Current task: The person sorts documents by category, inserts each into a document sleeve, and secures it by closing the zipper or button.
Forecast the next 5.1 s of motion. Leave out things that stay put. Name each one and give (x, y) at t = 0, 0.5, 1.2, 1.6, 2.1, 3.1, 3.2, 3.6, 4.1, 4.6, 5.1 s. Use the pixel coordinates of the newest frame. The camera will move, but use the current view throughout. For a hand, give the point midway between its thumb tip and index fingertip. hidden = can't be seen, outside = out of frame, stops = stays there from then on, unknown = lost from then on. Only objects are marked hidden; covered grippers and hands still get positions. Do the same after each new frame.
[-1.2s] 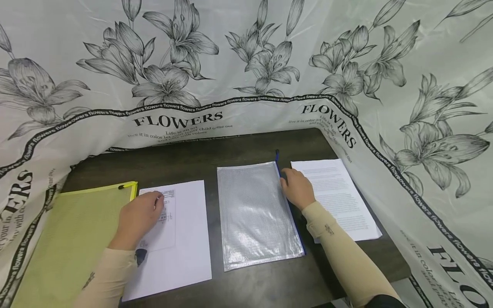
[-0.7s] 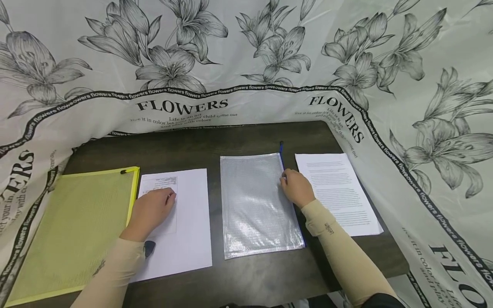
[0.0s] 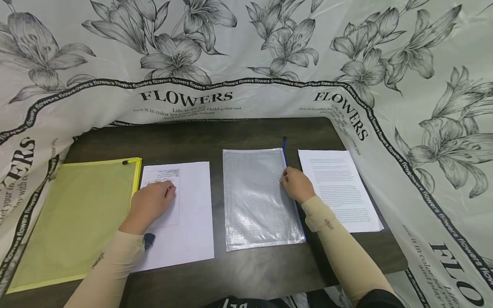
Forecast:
left hand: (170, 191) (188, 191) (263, 187) (283, 189) (291, 191) (289, 195) stops
right hand: (281, 179) (282, 179) (289, 176) (293, 175) (293, 173) (331, 171) (337, 172) (363, 184) (361, 188) (360, 188) (357, 184)

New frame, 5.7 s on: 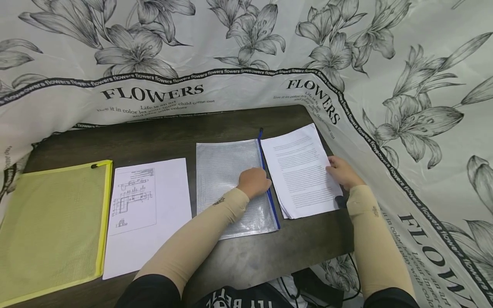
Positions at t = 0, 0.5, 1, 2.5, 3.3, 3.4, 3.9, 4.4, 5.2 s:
clear mesh document sleeve with blue zipper: (233, 185) (227, 184) (225, 183) (217, 178) stops
stack of printed text pages: (301, 171) (296, 172) (297, 173) (285, 173) (284, 174) (283, 174) (282, 173) (279, 171) (270, 174)
left hand: (261, 184) (257, 182) (252, 182) (246, 164) (246, 165) (246, 165) (246, 172) stops
right hand: (325, 163) (322, 165) (320, 169) (305, 168) (304, 168) (302, 168) (301, 163) (300, 160) (293, 166)

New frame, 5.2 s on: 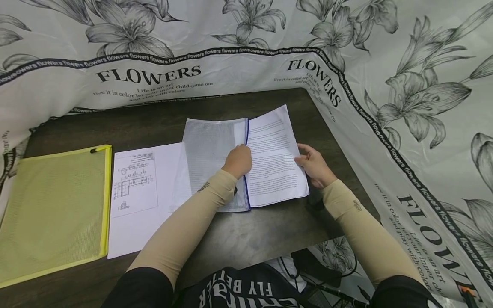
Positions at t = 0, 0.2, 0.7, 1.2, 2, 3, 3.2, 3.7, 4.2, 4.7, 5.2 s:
clear mesh document sleeve with blue zipper: (213, 163) (212, 163) (212, 162) (210, 162) (207, 161) (206, 158) stops
stack of printed text pages: (270, 159) (269, 159) (263, 158) (260, 160) (254, 159) (248, 156) (248, 156) (246, 155) (234, 155) (231, 155) (227, 155)
left hand: (243, 154) (242, 153) (242, 152) (239, 151) (238, 147) (235, 141) stops
right hand: (294, 151) (293, 152) (287, 153) (282, 155) (278, 153) (269, 154) (266, 154) (262, 154) (258, 153) (255, 153) (253, 152)

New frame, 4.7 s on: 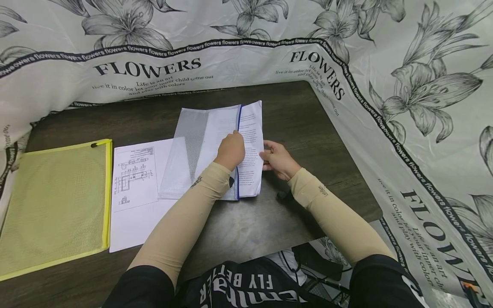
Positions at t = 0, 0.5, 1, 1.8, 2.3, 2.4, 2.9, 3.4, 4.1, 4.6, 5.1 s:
stack of printed text pages: (231, 150) (228, 150) (225, 150) (218, 151) (214, 152) (214, 152) (213, 152) (212, 153) stops
left hand: (234, 135) (233, 135) (233, 134) (235, 135) (236, 138) (236, 137) (237, 137) (241, 137) (242, 139) (241, 139) (242, 146)
right hand: (256, 148) (253, 147) (251, 147) (243, 148) (241, 147) (240, 147) (239, 147) (238, 148) (237, 152) stops

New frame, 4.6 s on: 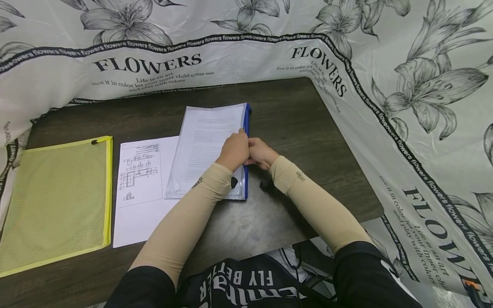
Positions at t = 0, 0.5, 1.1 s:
left hand: (241, 136) (242, 144) (241, 146)
right hand: (237, 150) (235, 149) (242, 141)

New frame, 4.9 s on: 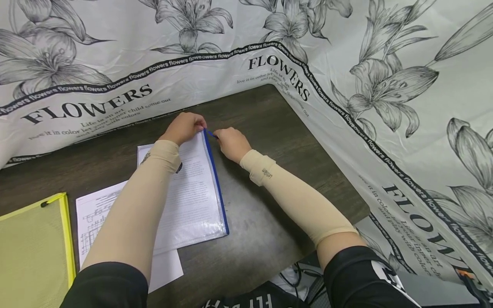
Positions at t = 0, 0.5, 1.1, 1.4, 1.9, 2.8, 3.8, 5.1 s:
right hand: (213, 138) (215, 146) (217, 158) (217, 162) (217, 171) (224, 190) (249, 222) (231, 214)

